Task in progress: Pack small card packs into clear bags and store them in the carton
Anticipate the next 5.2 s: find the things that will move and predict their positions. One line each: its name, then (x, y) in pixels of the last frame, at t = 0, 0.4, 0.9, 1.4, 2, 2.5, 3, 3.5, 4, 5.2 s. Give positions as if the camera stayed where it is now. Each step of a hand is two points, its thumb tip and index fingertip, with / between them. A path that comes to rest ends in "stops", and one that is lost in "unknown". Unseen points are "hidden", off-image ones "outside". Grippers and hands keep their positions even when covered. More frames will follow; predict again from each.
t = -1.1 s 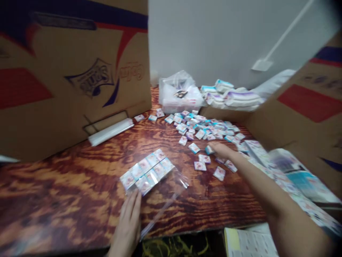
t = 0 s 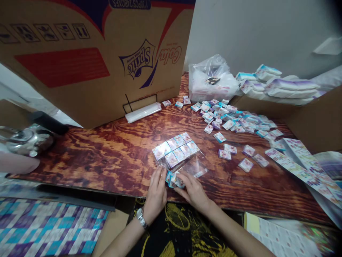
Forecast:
small stack of blue card packs: (174, 180) (172, 185) (176, 183) (179, 182) (178, 181) (176, 183) (176, 181) (176, 180) (172, 175) (168, 172)
left hand: (161, 185)/(167, 169) (162, 185)/(159, 172) (171, 187)/(165, 181) (171, 187)/(167, 181) (172, 188)/(167, 181) (171, 188)/(167, 180) (170, 185)/(166, 179) (169, 184)/(166, 183) (169, 184)/(167, 187) (168, 189)/(169, 191)
right hand: (177, 188)/(175, 175) (173, 197)/(171, 179) (181, 189)/(176, 175) (183, 190)/(177, 179) (178, 188)/(177, 178) (178, 192)/(175, 182) (180, 191)/(174, 182) (179, 189)/(174, 179) (176, 184)/(169, 174) (169, 183)/(167, 171)

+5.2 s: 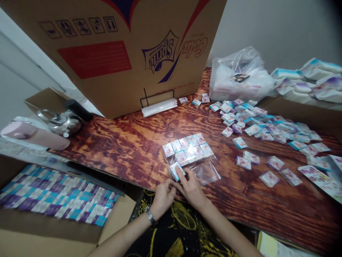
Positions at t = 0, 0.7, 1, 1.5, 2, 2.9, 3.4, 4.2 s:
small stack of blue card packs: (177, 171) (176, 171) (176, 169) (174, 170) (173, 165) (171, 163) (169, 162) (168, 163)
left hand: (176, 187)/(177, 189) (170, 178)/(169, 173) (169, 173)/(170, 173) (170, 181)/(169, 177) (171, 189)/(174, 186) (196, 201)/(198, 186) (189, 201)/(196, 190) (170, 186)/(163, 183)
right hand: (178, 182)/(177, 169) (179, 181)/(177, 173) (178, 180)/(175, 171) (180, 181)/(177, 172) (177, 181)/(173, 179) (191, 174)/(188, 171) (194, 172)/(192, 170) (168, 196)/(169, 193)

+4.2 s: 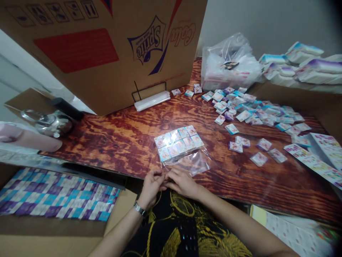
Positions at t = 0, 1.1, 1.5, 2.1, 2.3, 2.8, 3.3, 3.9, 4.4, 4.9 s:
thin clear adhesive backing strip: (184, 173) (185, 174) (252, 156) (245, 168) (242, 172) hidden hidden hidden hidden hidden
left hand: (167, 173)/(161, 173) (166, 173)/(160, 171) (164, 173)/(158, 170) (158, 179)/(156, 173) (152, 180)/(156, 172) (161, 173)/(170, 170) (158, 173)/(168, 169) (159, 163)/(163, 162) (160, 153)/(159, 158) (158, 152)/(156, 154)
right hand: (167, 183)/(167, 181) (166, 183)/(168, 183) (300, 149)/(299, 154) unknown

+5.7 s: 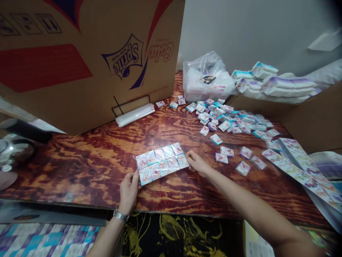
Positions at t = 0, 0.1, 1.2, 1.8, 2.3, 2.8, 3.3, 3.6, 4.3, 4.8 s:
clear bag filled with card packs: (162, 163) (161, 162) (162, 164) (166, 168) (166, 168) (166, 168) (166, 168) (166, 168) (166, 168) (167, 173)
small white label sticker: hidden hidden hidden hidden outside outside outside outside outside (177, 178)
left hand: (139, 171)/(138, 177) (138, 170)/(135, 172) (151, 177)/(145, 164) (219, 226)/(216, 216) (256, 244)/(258, 237) (271, 247)/(272, 241) outside/(277, 244) outside/(278, 241) (266, 245)/(276, 240) (162, 202)/(171, 193)
right hand: (183, 155)/(187, 159) (185, 154)/(188, 158) (186, 165)/(185, 154) (220, 232)/(207, 188) (304, 256)/(295, 239) (277, 252)/(276, 249) outside/(275, 247) outside/(282, 254) outside (179, 171)/(178, 172)

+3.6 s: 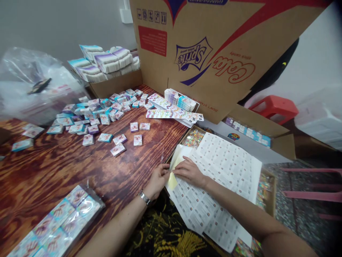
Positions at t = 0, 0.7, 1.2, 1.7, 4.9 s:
clear bag filled with card packs: (55, 227) (55, 227) (60, 235) (74, 221) outside
small white label sticker: (176, 172) (158, 166) outside outside hidden
left hand: (173, 172)/(170, 167) (158, 183)/(162, 172) outside outside/(43, 243) outside
right hand: (176, 175)/(173, 173) (170, 157)/(171, 157) (33, 240)/(41, 236) (44, 235)/(46, 232) outside

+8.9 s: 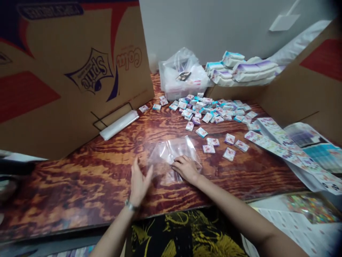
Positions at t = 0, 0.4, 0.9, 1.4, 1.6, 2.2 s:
empty clear plastic bag: (174, 160) (174, 162) (173, 169) (169, 162) (169, 165) (180, 173)
left hand: (153, 167)/(142, 157) (171, 190)/(170, 177) (166, 178)/(167, 171) (158, 173)/(162, 164) (161, 176)/(163, 160) (169, 170)/(168, 167)
right hand: (172, 167)/(172, 165) (174, 155)/(174, 158) (170, 156)/(167, 155) (168, 161)/(164, 158) (168, 160)/(164, 158) (170, 181)/(163, 170)

